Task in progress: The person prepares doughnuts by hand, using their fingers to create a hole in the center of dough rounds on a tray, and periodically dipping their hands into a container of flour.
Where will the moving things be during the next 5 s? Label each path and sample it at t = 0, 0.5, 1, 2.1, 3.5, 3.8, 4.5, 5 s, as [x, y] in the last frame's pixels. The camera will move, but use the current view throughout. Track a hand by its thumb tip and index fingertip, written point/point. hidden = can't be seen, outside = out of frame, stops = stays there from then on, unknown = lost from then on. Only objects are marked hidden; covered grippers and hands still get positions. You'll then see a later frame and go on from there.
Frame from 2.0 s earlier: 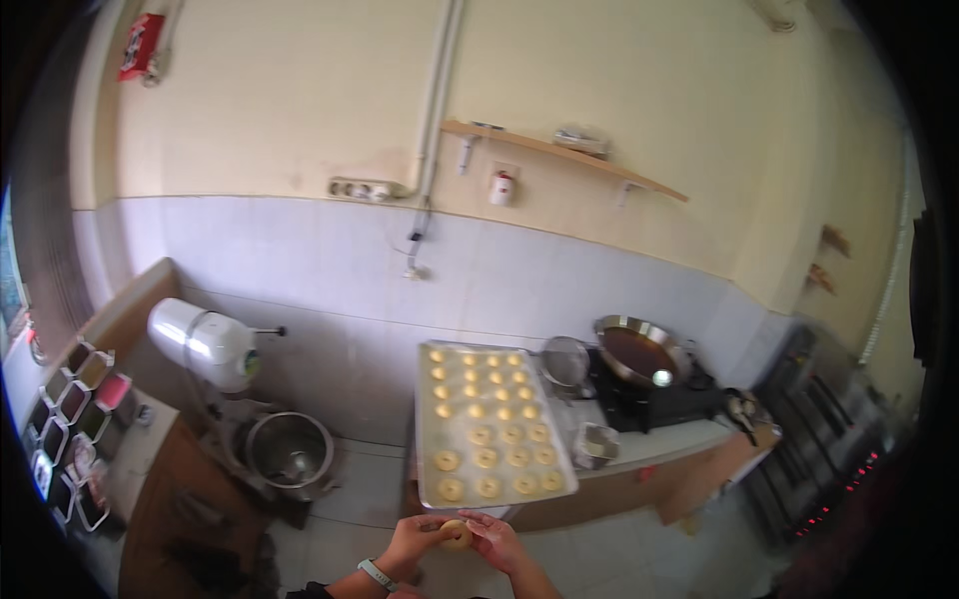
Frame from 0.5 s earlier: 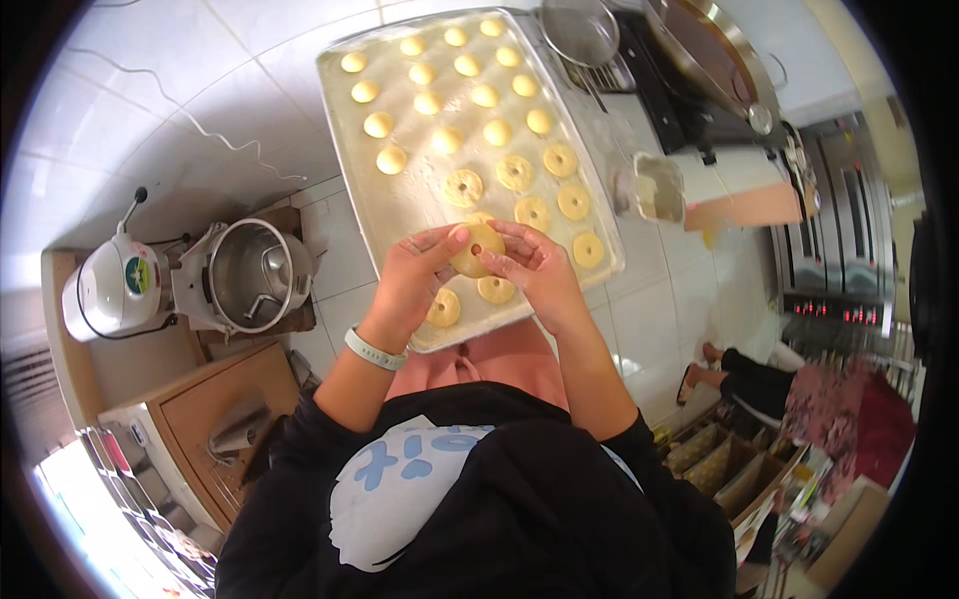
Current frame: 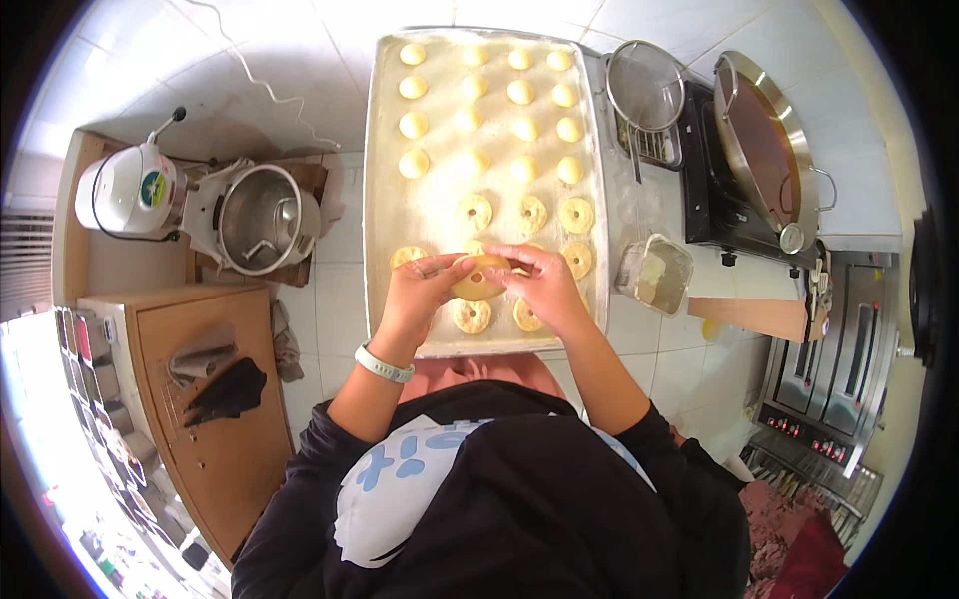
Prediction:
pale yellow doughnut dough piece: [478, 277] [435, 298] [409, 227] [409, 216] stops
pale yellow doughnut dough piece: [523, 169] [523, 169] [523, 169] [523, 169] [523, 169] [524, 181] [507, 240] [527, 271]
left hand: [467, 262]/[470, 261] [434, 277]/[436, 274] [331, 276]/[332, 266] [489, 196]/[525, 229] [353, 241]/[381, 231] [394, 241]/[424, 237] [477, 233]/[491, 242] [505, 255]/[512, 235]
right hand: [490, 274]/[483, 248] [448, 295]/[440, 265] [417, 224]/[417, 212] [565, 262]/[572, 238] [529, 194]/[525, 182] [513, 191]/[524, 178] [481, 272]/[499, 247] [519, 271]/[530, 249]

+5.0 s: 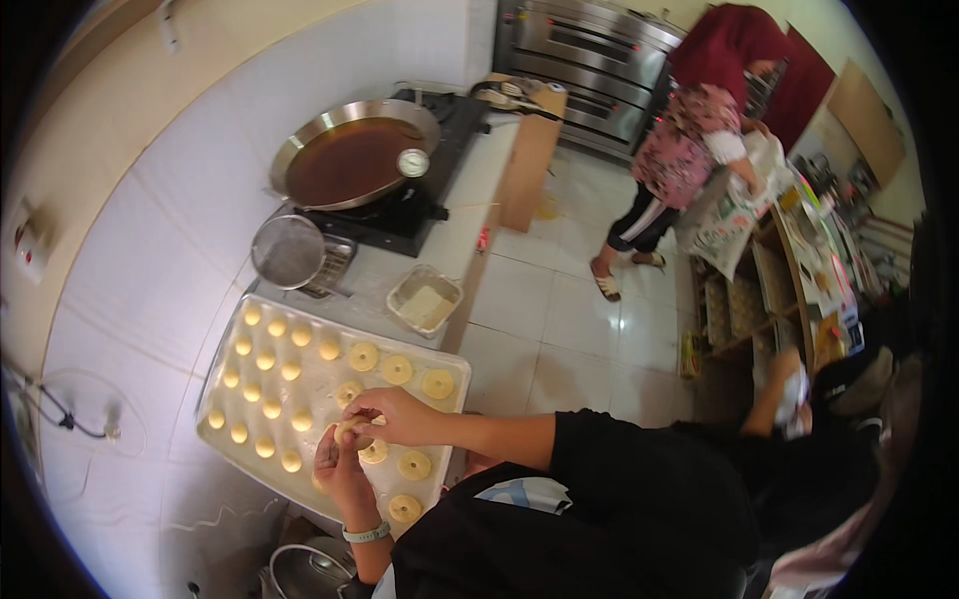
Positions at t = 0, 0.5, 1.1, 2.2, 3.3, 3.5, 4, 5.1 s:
pale yellow doughnut dough piece: [351, 431] [358, 435] [352, 459] [353, 488] [356, 452] [333, 385] [316, 384] [316, 384]
left hand: [350, 436]/[342, 423] [357, 434]/[353, 421] [350, 448]/[353, 439] [340, 479]/[346, 468] [344, 458]/[348, 452] [328, 498]/[329, 491] [324, 499]/[328, 490] [315, 484]/[337, 458]
right hand: [361, 431]/[348, 417] [366, 437]/[353, 423] [367, 445]/[352, 435] [352, 469]/[334, 464] [369, 440]/[365, 438] [338, 382]/[334, 379] [393, 277]/[387, 272] [340, 377]/[324, 349]

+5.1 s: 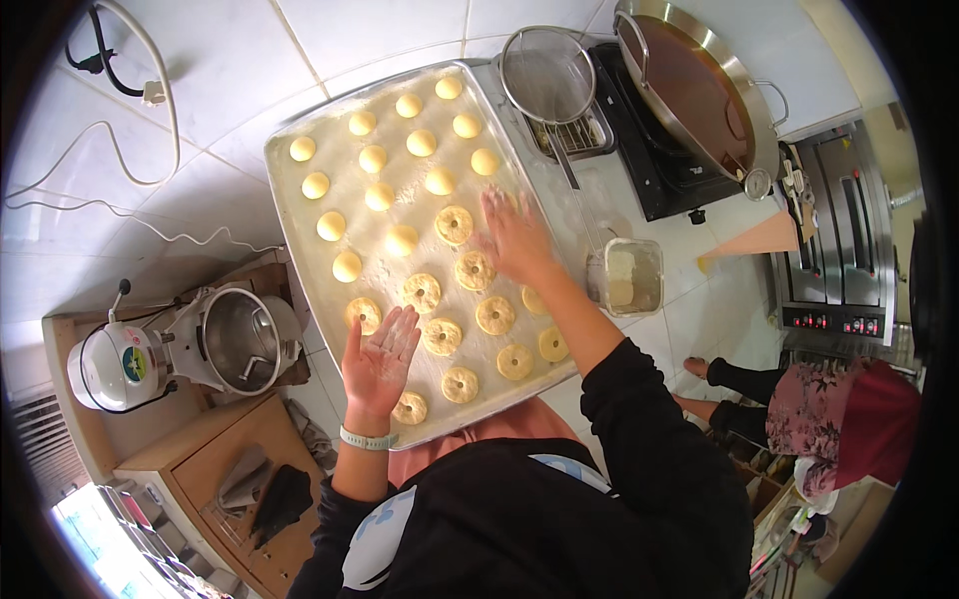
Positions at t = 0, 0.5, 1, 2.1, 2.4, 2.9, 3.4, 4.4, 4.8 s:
pale yellow doughnut dough piece: hidden [500, 205] [502, 205] [345, 378] [320, 398] [336, 425] [333, 431] [367, 414] [337, 440]
left hand: [353, 320]/[399, 310] [354, 329]/[387, 314] [353, 340]/[380, 325] [346, 362]/[365, 356] [335, 377]/[335, 354] [339, 380]/[351, 360] [346, 375]/[361, 365] [377, 361]/[390, 351] [352, 376]/[372, 363]
right hand: [477, 235]/[488, 193] [521, 217]/[513, 199] [508, 225]/[506, 208] [367, 364]/[364, 335] [344, 374]/[331, 354] [351, 389]/[344, 369] [373, 380]/[367, 357] [401, 369]/[389, 347] [392, 376]/[377, 354]

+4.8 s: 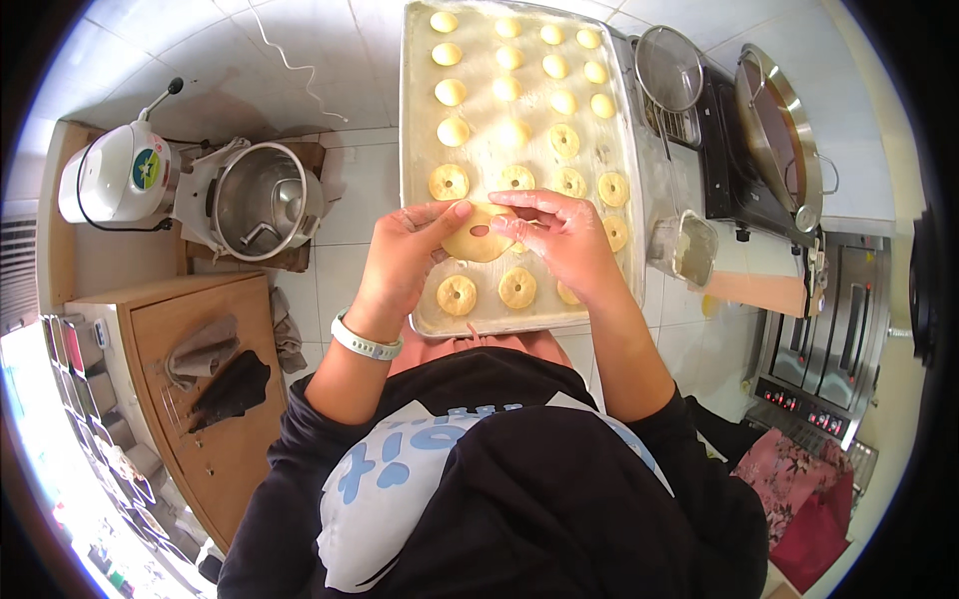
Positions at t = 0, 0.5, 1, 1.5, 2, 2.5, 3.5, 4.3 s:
pale yellow doughnut dough piece: [478, 232] [474, 247] [503, 244] [598, 152] [605, 146] stops
left hand: [465, 205]/[476, 210] [472, 215]/[479, 227] [498, 212]/[500, 210] [487, 212]/[472, 197] [732, 292]/[725, 264] [637, 172]/[626, 155] [349, 175]/[394, 170] [363, 186]/[394, 181]
right hand: [504, 224]/[493, 199] [484, 247]/[485, 216] [503, 251]/[502, 233] [600, 156]/[601, 142] [680, 261]/[679, 259] [645, 205]/[650, 189] [493, 158]/[513, 120] [526, 156]/[519, 143]

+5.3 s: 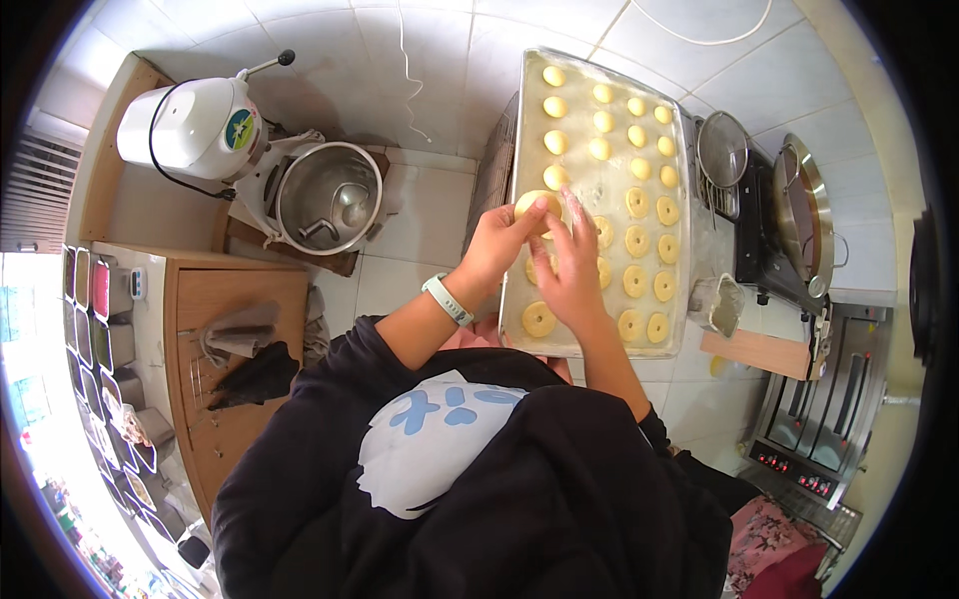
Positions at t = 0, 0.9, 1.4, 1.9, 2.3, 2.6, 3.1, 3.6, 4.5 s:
pale yellow doughnut dough piece: [538, 211] [532, 240] [523, 242] [527, 248] [534, 253] [538, 254] [554, 261] [596, 197] hidden
left hand: [540, 208]/[543, 217] [520, 220]/[525, 213] [513, 217]/[519, 218] [521, 220]/[523, 224] [532, 225]/[534, 233] [537, 226]/[538, 234] [559, 237]/[551, 246] [501, 220]/[498, 218] [239, 334]/[248, 339]
right hand: [540, 240]/[552, 213] [548, 235]/[549, 213] [540, 241]/[537, 217] [546, 246]/[543, 222] [547, 250]/[547, 227] [547, 251]/[548, 227] [556, 253]/[557, 229] [593, 200]/[592, 191] [346, 307]/[347, 291]

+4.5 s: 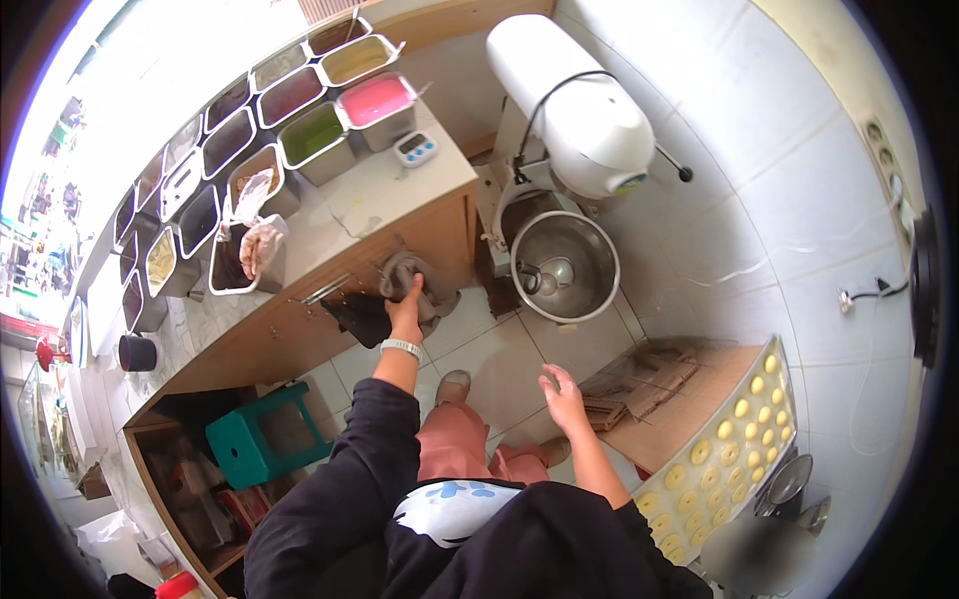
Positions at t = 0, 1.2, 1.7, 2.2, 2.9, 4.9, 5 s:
gray cloth towel: [415, 288] [393, 348] [392, 339] [420, 376] [409, 301] [540, 580] [540, 580]
left hand: [414, 279]/[407, 286] [388, 254]/[432, 252] [436, 323]/[443, 258] [422, 280]/[406, 240] [414, 316]/[411, 283] [719, 406]/[716, 398] [731, 408]/[727, 400]
right hand: [541, 375]/[545, 361] [466, 261]/[400, 283] [459, 342]/[481, 219] [468, 338]/[453, 307] [458, 307]/[458, 279] [577, 574]/[584, 553] [578, 584]/[585, 565]

